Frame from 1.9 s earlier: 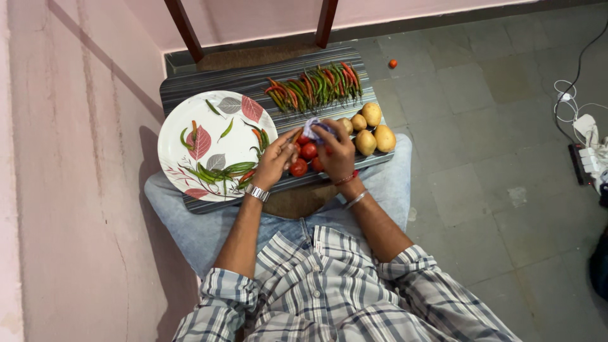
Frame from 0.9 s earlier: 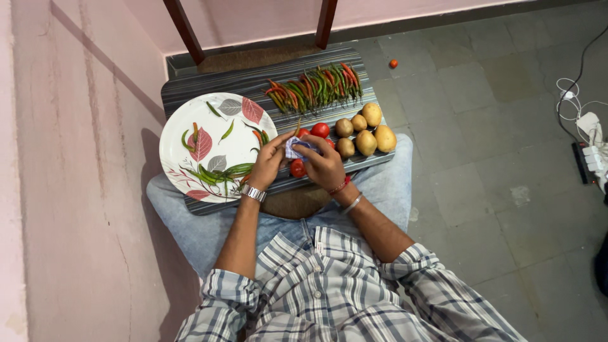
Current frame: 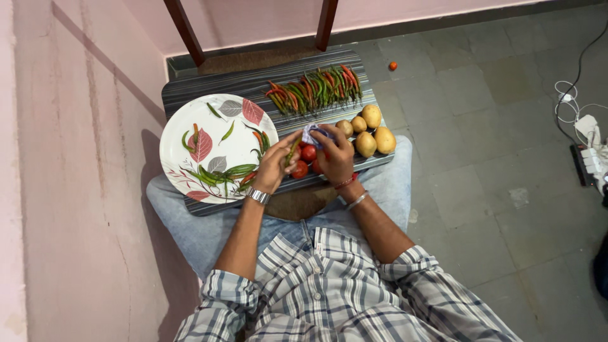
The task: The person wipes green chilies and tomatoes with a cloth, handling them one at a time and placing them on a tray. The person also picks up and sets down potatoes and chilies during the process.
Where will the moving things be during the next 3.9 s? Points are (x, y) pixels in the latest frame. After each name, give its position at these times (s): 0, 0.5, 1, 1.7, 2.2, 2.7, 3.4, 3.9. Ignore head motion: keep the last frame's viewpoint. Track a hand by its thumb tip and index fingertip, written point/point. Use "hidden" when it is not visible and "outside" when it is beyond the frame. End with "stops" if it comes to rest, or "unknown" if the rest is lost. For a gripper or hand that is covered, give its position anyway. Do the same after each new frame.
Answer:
blue and white checkered cloth: (313, 134) (303, 142) (303, 143) (307, 145) (302, 133) (281, 138) (296, 143) (299, 147)
orange-green chili: (293, 150) (289, 157) (288, 159) (295, 136) (320, 102) (344, 68) (329, 80) hidden
left hand: (288, 148)/(301, 132) (289, 147)/(298, 137) (289, 145)/(300, 138) (293, 145)/(300, 138) (282, 138)/(290, 130) (271, 139)/(252, 115) (287, 145)/(285, 135) (292, 151)/(286, 131)
right hand: (320, 145)/(313, 132) (313, 152)/(304, 139) (311, 152)/(302, 140) (297, 150)/(308, 129) (287, 154)/(290, 147) (342, 84)/(344, 85) (331, 80)/(335, 80) (299, 144)/(297, 132)

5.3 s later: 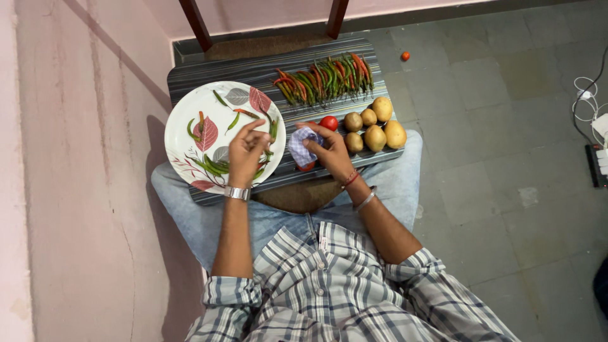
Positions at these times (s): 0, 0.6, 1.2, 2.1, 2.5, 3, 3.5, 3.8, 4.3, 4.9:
blue and white checkered cloth: (303, 146) (313, 156) (312, 152) (313, 135) (304, 146) (301, 151) (301, 151) (321, 131) (313, 136) (300, 146)
dark green chili: hidden (288, 148) (287, 150) (303, 127) (309, 128) (302, 129) (298, 136) (302, 142) (294, 141) (295, 139)
left hand: (268, 137)/(264, 121) (297, 153)/(301, 139) (297, 151)/(297, 139) (298, 146)/(301, 130) (296, 150)/(301, 132) (294, 152)/(298, 133) (292, 150)/(300, 131) (295, 151)/(303, 133) (292, 146)/(300, 130) (297, 145)/(296, 135)
right hand: (304, 143)/(300, 127) (311, 151)/(305, 144) (313, 155)/(306, 139) (317, 140)/(312, 125) (309, 152)/(301, 139) (304, 160)/(298, 145) (305, 158)/(299, 144) (320, 134)/(321, 121) (317, 142)/(315, 129) (308, 147)/(308, 133)

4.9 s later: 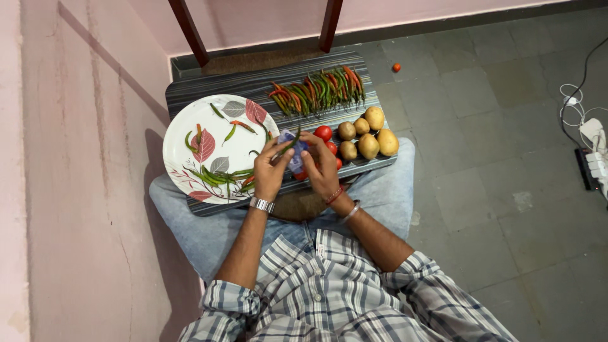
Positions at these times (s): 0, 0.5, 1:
dark green chili: (290, 145) (305, 133) hidden
left hand: (292, 152)/(291, 142) (296, 157)/(294, 148) (293, 157)/(279, 132)
right hand: (303, 153)/(303, 139) (308, 133)/(309, 133) (330, 78)/(336, 77)

